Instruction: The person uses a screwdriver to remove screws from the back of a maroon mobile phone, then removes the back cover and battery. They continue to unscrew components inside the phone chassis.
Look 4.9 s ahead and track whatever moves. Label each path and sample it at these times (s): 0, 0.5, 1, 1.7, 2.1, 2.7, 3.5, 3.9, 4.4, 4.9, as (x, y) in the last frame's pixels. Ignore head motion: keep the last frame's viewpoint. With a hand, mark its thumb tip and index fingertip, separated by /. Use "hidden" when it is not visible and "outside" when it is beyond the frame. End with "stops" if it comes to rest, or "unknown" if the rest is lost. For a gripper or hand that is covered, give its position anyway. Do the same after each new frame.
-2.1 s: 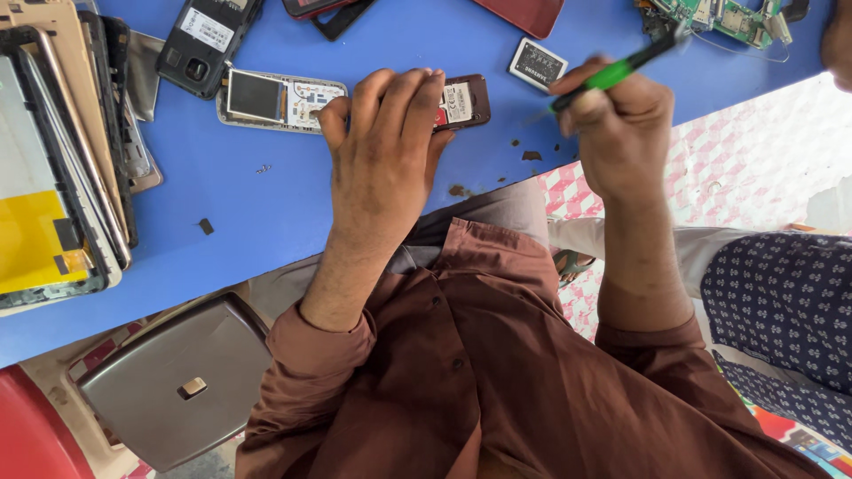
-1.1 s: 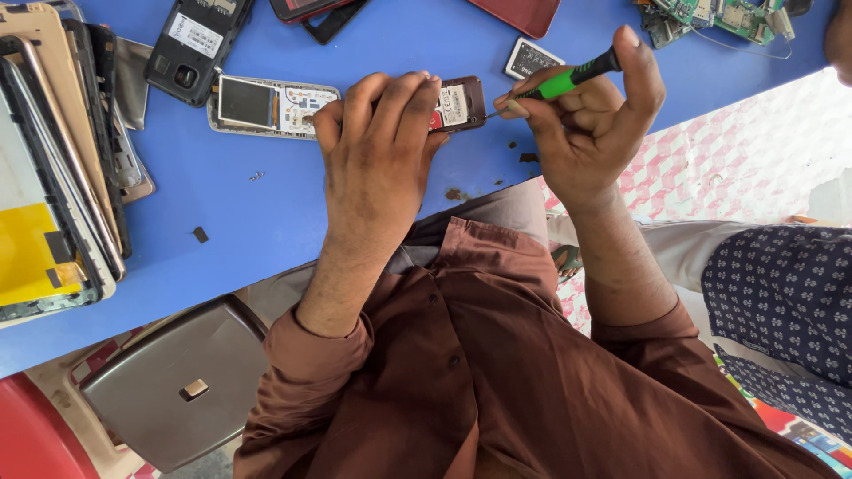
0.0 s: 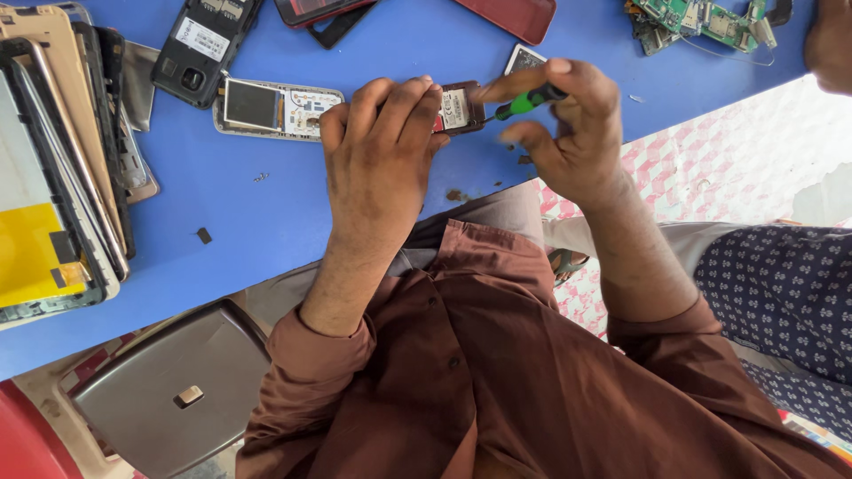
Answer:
green and black screwdriver: (520, 104) (500, 116) (519, 92) (516, 98) (515, 101) (500, 115) (556, 96) (545, 102) (533, 104) (523, 106)
right hand: (498, 127)/(553, 63) (487, 116)/(506, 87) (507, 97)/(528, 53) (478, 151)/(500, 89) (487, 127)/(525, 65) (491, 124)/(509, 79) (537, 115)/(616, 45) (521, 124)/(593, 57) (498, 122)/(570, 51) (504, 108)/(545, 64)

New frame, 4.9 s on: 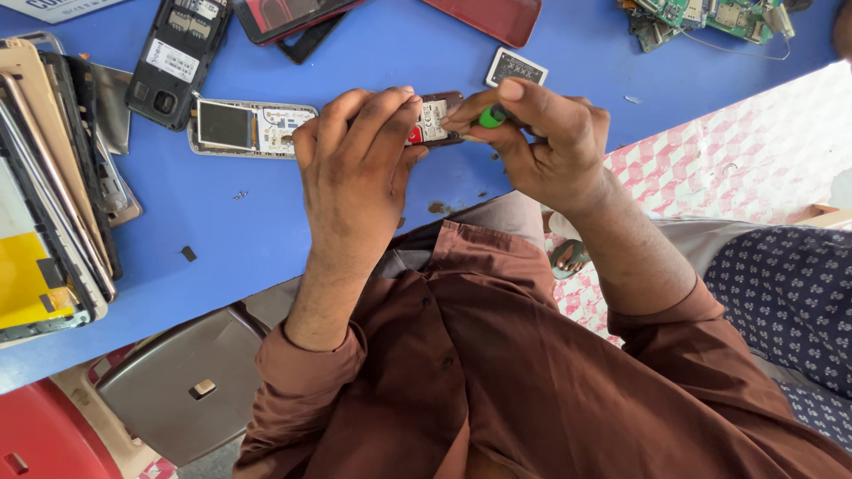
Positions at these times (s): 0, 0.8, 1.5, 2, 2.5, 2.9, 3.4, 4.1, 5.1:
green and black screwdriver: (490, 117) (473, 123) (480, 122) (476, 124) (467, 131) (472, 114) (468, 127) (469, 106) (486, 118)
right hand: (476, 117)/(503, 77) (458, 141)/(479, 87) (456, 140)/(478, 87) (456, 124)/(468, 90) (445, 132)/(461, 103) (452, 128)/(471, 82) (454, 143)/(468, 91) (441, 127)/(465, 68) (465, 141)/(495, 80)

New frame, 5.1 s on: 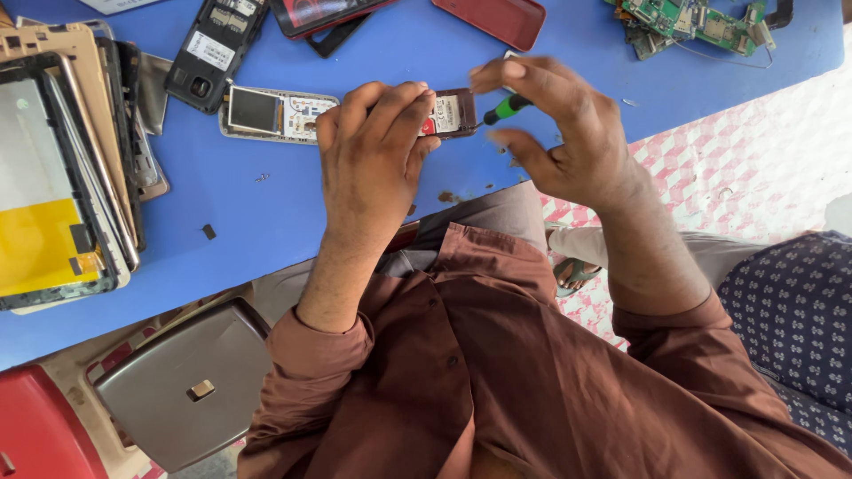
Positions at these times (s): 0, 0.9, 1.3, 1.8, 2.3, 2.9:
green and black screwdriver: (506, 108) (521, 105) (538, 103) (552, 104) (568, 94) (577, 76)
left hand: (441, 143)/(428, 94) (444, 145)/(428, 93) (442, 144)/(427, 95) (441, 141)/(426, 93) (433, 149)/(400, 109) (152, 242)/(118, 239)
right hand: (484, 132)/(518, 69) (496, 119)/(551, 53) (515, 113)/(580, 53) (533, 110)/(610, 55) (554, 94)/(611, 68) (585, 59)/(596, 59)

